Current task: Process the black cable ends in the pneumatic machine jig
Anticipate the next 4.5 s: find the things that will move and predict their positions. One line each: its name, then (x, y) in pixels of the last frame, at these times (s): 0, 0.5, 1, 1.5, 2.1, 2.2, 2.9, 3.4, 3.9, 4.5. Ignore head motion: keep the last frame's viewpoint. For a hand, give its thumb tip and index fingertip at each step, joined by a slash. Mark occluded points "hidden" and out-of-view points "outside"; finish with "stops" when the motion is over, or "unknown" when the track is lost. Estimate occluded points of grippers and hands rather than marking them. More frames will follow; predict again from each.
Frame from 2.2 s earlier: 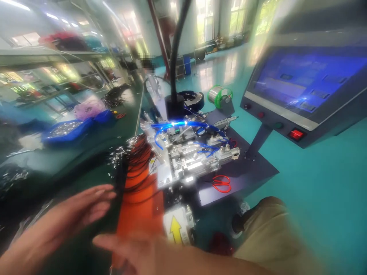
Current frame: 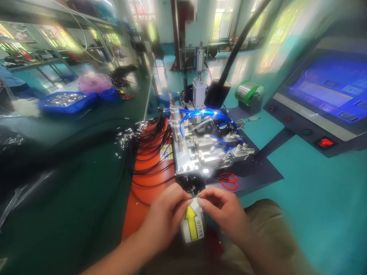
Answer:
left hand: (190, 201)/(192, 207) (188, 200)/(190, 208) (185, 201)/(187, 208) (184, 203)/(183, 212) (186, 202)/(186, 209) (187, 202)/(188, 209) stops
right hand: (199, 201)/(198, 201) (199, 198)/(196, 200) (198, 197)/(196, 200) (194, 195)/(194, 198) (194, 193)/(193, 197) (195, 193)/(194, 197) (198, 199)/(199, 197) (196, 196)/(198, 203) (198, 197)/(200, 196) (195, 194)/(197, 198)

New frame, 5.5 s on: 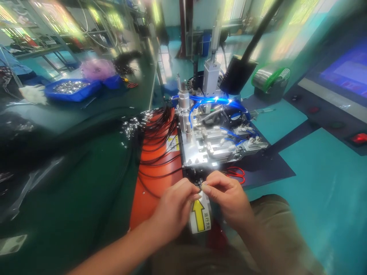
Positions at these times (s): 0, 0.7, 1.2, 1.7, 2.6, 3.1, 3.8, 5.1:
black cable with stripped end: (198, 189) (199, 189) (199, 189) (198, 187) (199, 186) (199, 182) stops
left hand: (196, 193)/(198, 201) (194, 193)/(199, 199) (194, 194)/(199, 198) (194, 193)/(197, 199) (195, 193)/(195, 199) (188, 191)/(199, 186) (187, 188)/(198, 183) (188, 187)/(197, 184)
right hand: (203, 188)/(206, 192) (207, 190)/(206, 190) (208, 189)/(207, 192) (207, 186)/(206, 190) (206, 178)/(208, 185) (206, 176)/(207, 185) (205, 175)/(205, 183) (208, 178)/(206, 182)

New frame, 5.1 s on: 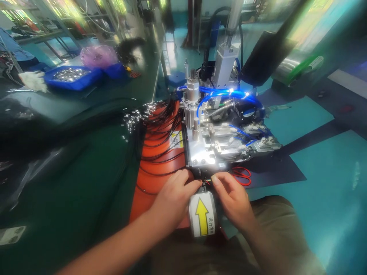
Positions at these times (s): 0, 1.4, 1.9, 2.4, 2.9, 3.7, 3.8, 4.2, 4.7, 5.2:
black cable with stripped end: (202, 182) (202, 182) (202, 182) (198, 185) (159, 188) (159, 188) (159, 188) (159, 188) hidden hidden
black cable with stripped end: hidden hidden hidden hidden hidden (124, 162) (124, 162) (121, 158) (211, 198) (210, 196)
left hand: (191, 188)/(201, 185) (190, 190)/(200, 185) (192, 189)/(201, 184) (185, 198)/(192, 189) (136, 177)/(139, 176) (120, 175)/(114, 178) (119, 175)/(112, 179) (124, 159)/(124, 153) (199, 208)/(211, 194) (198, 197)/(204, 195)
right hand: (213, 179)/(211, 183) (212, 178)/(208, 181) (211, 177)/(209, 182) (218, 188)/(213, 190) (195, 236)/(190, 246) (195, 238)/(186, 244) (195, 236)/(185, 242) (153, 273)/(130, 229) (209, 223)/(209, 196) (214, 210)/(213, 198)

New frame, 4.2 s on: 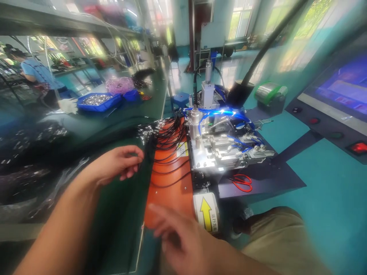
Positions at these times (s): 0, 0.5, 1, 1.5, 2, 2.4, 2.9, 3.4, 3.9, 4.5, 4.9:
black cable with stripped end: (141, 162) (212, 191) (212, 192) (209, 193) (204, 195) (203, 188) (200, 191) (201, 193) (203, 191) (204, 189) (203, 188)
left hand: (143, 162)/(143, 159) (202, 198)/(211, 188) (202, 194)/(207, 193) (202, 200)/(209, 190) (197, 192)/(201, 199) (200, 194)/(201, 196) (196, 193)/(195, 196) (198, 192)/(196, 197) (202, 192)/(200, 194) stops
right hand: (167, 251)/(151, 211) (210, 210)/(210, 191) (214, 201)/(214, 194) (209, 198)/(209, 195) (209, 210)/(209, 193) (211, 202)/(213, 185) (216, 199)/(217, 190) (217, 192)/(212, 196) (219, 203)/(221, 214) (212, 189)/(210, 190) (210, 188)/(208, 189)

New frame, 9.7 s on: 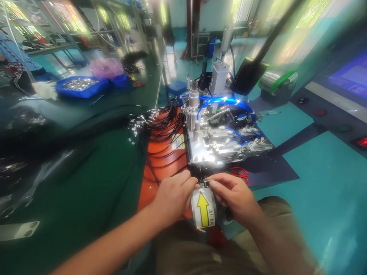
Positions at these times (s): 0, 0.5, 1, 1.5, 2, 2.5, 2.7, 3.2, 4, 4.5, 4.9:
right hand: (210, 182)/(206, 183) (214, 190)/(209, 179) (215, 194)/(208, 180) (214, 198)/(207, 182) (212, 195)/(206, 183) (206, 184)/(206, 184) (207, 183)/(207, 186) (203, 181)/(206, 186) (210, 176)/(212, 183) stops

